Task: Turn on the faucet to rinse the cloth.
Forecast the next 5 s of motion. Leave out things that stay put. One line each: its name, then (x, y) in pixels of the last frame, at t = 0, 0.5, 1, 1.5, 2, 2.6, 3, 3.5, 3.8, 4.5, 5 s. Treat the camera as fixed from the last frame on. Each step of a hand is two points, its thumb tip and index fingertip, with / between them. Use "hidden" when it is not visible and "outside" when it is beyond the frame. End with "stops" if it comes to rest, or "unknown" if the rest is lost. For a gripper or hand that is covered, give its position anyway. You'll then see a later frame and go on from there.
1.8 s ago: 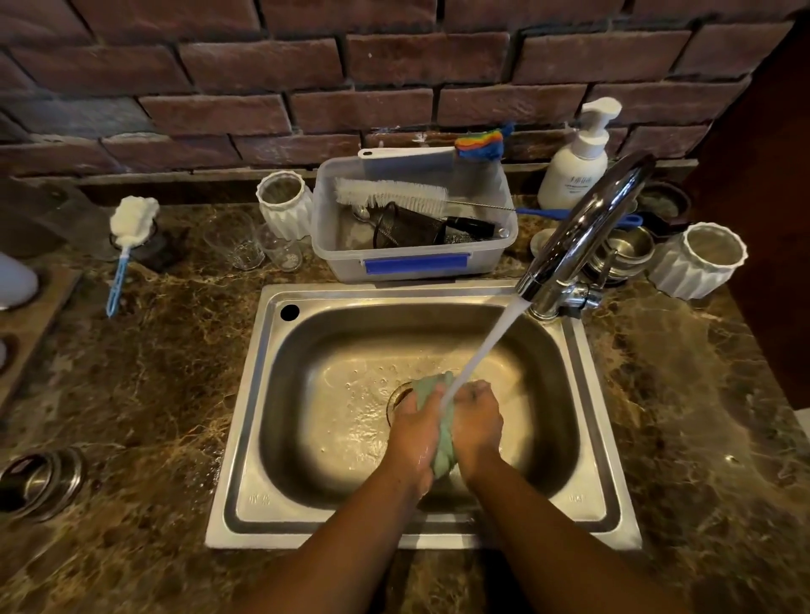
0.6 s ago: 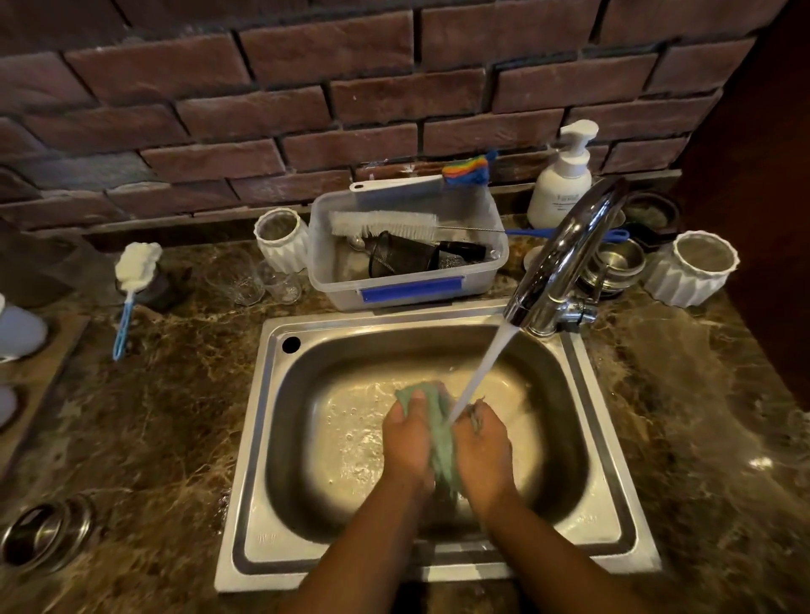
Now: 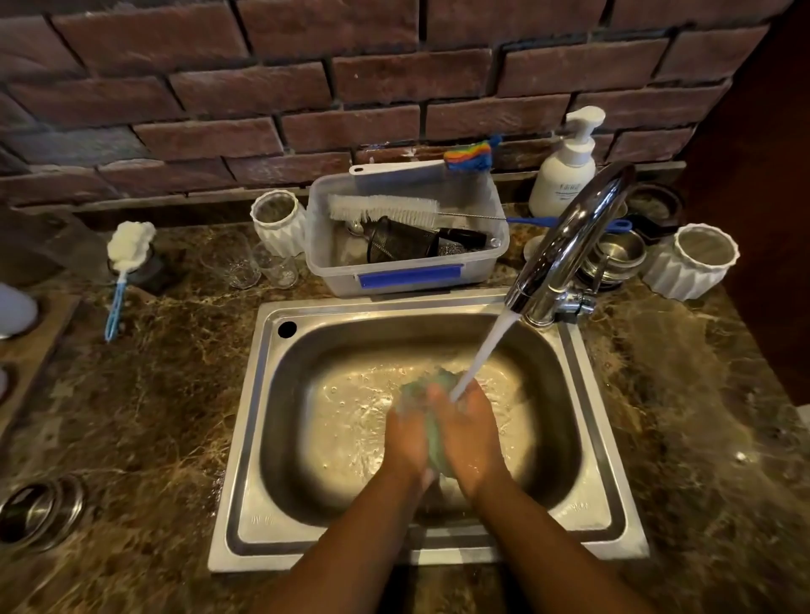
green and pink cloth: (433, 420) (430, 434) (434, 436) (427, 436) (420, 426) (425, 419) (440, 425) (444, 431) (437, 426) (435, 423) (434, 444)
left hand: (432, 386)/(442, 389) (425, 393)/(439, 399) (434, 405)/(437, 400) (422, 400)/(432, 404) (411, 394)/(416, 392) (432, 395)/(439, 387) (434, 395)/(437, 393) (432, 402)/(440, 398) (440, 398)/(458, 399) (417, 386)/(432, 384) (429, 405)/(448, 408)
right hand: (432, 380)/(429, 387) (432, 391)/(430, 399) (436, 398)/(439, 405) (433, 397)/(432, 405) (429, 392)/(429, 399) (428, 386)/(429, 397) (459, 405)/(457, 412) (467, 405)/(460, 419) (450, 392)/(445, 398) (446, 387)/(446, 396) (447, 393)/(444, 404)

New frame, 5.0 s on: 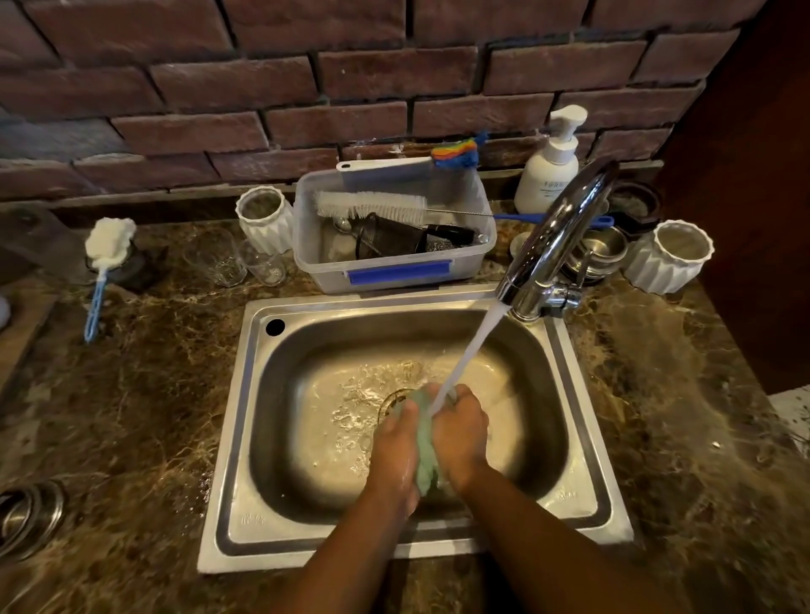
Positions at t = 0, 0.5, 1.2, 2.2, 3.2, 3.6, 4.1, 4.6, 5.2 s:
green and pink cloth: (425, 438) (439, 421) (422, 432) (421, 423) (433, 446) (434, 433) (424, 387) (438, 413) (425, 407)
left hand: (419, 399)/(439, 402) (431, 387)/(437, 395) (406, 406)/(398, 383) (393, 387)/(402, 402) (429, 410)/(434, 418) (410, 398)/(426, 412) (425, 382)/(437, 385) (413, 377)/(426, 382) (418, 383)/(421, 378)
right hand: (437, 387)/(434, 398) (464, 370)/(463, 376) (429, 409)/(420, 411) (430, 422)/(426, 397) (444, 405)/(446, 406) (453, 398)/(443, 405) (421, 389)/(413, 391) (464, 379)/(458, 383) (451, 377)/(443, 379)

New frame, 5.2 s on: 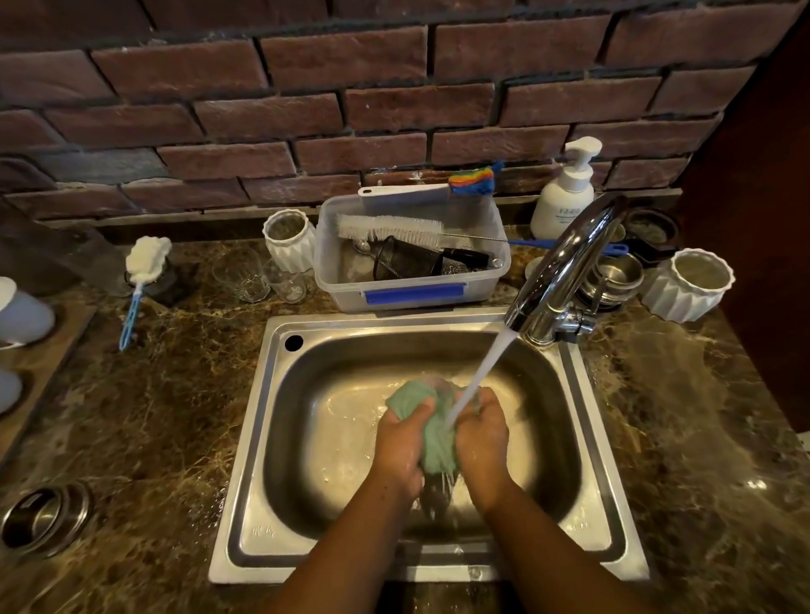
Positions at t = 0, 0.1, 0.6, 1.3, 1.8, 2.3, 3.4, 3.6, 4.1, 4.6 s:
green and pink cloth: (435, 428) (435, 426) (447, 441) (432, 429) (442, 448) (439, 449) (442, 440) (432, 446) (431, 439) (438, 443)
left hand: (430, 404)/(433, 399) (424, 397)/(431, 401) (433, 409)/(444, 414) (446, 400)/(459, 410) (439, 409)/(453, 417) (429, 420)/(434, 421) (432, 410)/(442, 408) (452, 410)/(470, 418) (440, 409)/(451, 414) (431, 403)/(438, 410)
right hand: (462, 399)/(454, 401) (454, 391)/(451, 390) (479, 405)/(473, 421) (440, 399)/(435, 408) (463, 416)/(458, 420) (463, 428)/(453, 429) (469, 419)/(460, 419) (441, 398)/(432, 412) (443, 397)/(431, 413) (453, 401)/(447, 411)

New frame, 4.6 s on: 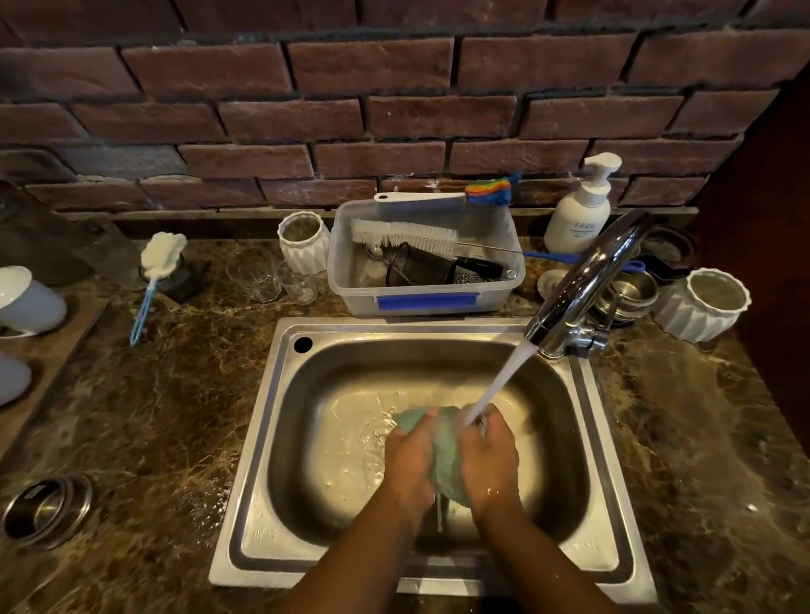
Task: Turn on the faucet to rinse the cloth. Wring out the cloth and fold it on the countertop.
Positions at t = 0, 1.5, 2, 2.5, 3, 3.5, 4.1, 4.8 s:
green and pink cloth: (445, 453) (456, 454) (451, 456) (454, 420) (445, 455) (458, 449) (458, 447) (446, 436)
left hand: (440, 412)/(446, 420) (454, 421)/(463, 427) (445, 411)/(475, 418) (440, 398)/(472, 414) (456, 431)/(448, 423) (463, 421)/(466, 422) (469, 420)/(472, 426) (453, 407)/(453, 399)
right hand: (463, 412)/(456, 421) (463, 427)/(459, 434) (444, 420)/(450, 424) (446, 400)/(443, 413) (536, 395)/(532, 401) (623, 296)/(606, 305) (631, 295)/(588, 309) (609, 301)/(585, 318)

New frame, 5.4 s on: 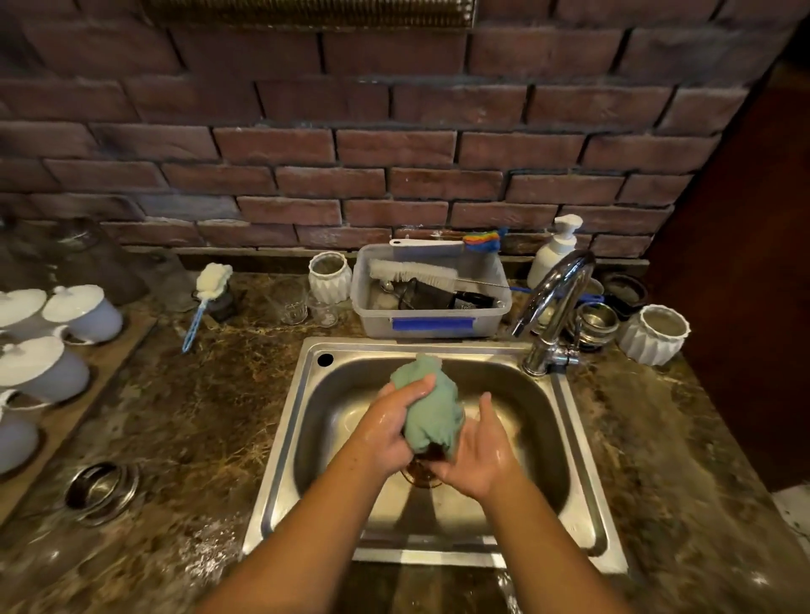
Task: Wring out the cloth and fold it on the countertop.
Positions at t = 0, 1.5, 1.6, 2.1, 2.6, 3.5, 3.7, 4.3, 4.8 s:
green and pink cloth: (430, 405) (412, 402) (413, 386) (423, 375) (400, 387) (418, 348) (412, 343) (415, 373) (454, 320)
left hand: (436, 382)/(435, 372) (388, 396)/(394, 378) (387, 385)/(392, 366) (392, 380)/(403, 359) (376, 362)/(379, 376) (422, 328)/(432, 325) (416, 312)/(435, 313) (429, 308)/(441, 311) (478, 254)/(490, 250)
right hand: (475, 388)/(419, 403) (438, 394)/(429, 382) (441, 387)/(433, 375) (454, 380)/(443, 365) (429, 362)/(417, 377) (398, 379)/(394, 351) (399, 359)/(395, 354) (387, 353)/(378, 338) (456, 296)/(372, 346)

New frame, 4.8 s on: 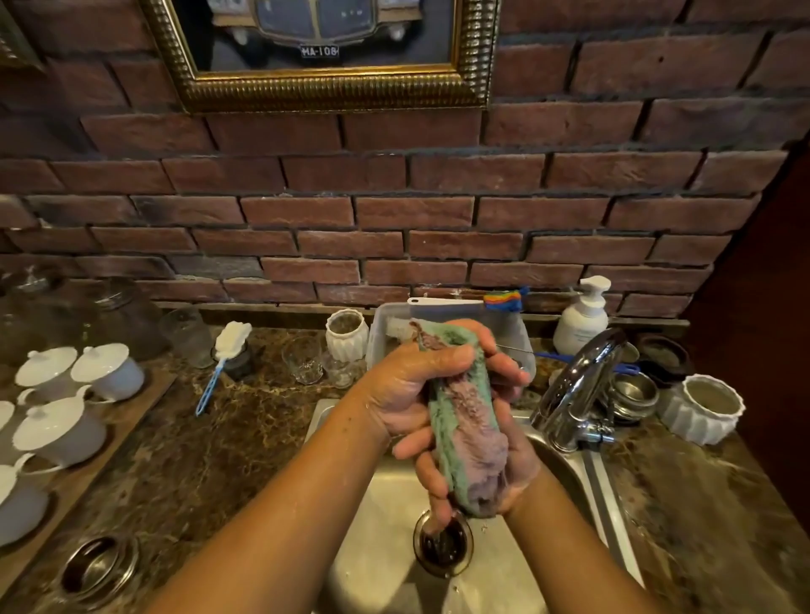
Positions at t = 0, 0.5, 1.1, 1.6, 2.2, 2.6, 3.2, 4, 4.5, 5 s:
green and pink cloth: (463, 424) (436, 412) (436, 414) (427, 435) (426, 449) (439, 470) (410, 525) (415, 430) (418, 426) (392, 545)
left hand: (488, 354)/(503, 348) (470, 379)/(487, 361) (450, 345)/(454, 366) (437, 367)/(435, 386) (426, 382)/(428, 405) (413, 350)/(417, 380) (446, 397)/(444, 434) (428, 349)/(422, 378) (412, 340)/(447, 362) (371, 396)/(455, 409)
right hand: (466, 395)/(375, 444) (431, 431)/(383, 434) (421, 412)/(429, 455) (414, 439)/(425, 462) (409, 453)/(415, 483) (480, 434)/(402, 467) (376, 531)/(355, 502) (390, 435)/(394, 457) (389, 478)/(402, 455) (370, 587)/(365, 589)

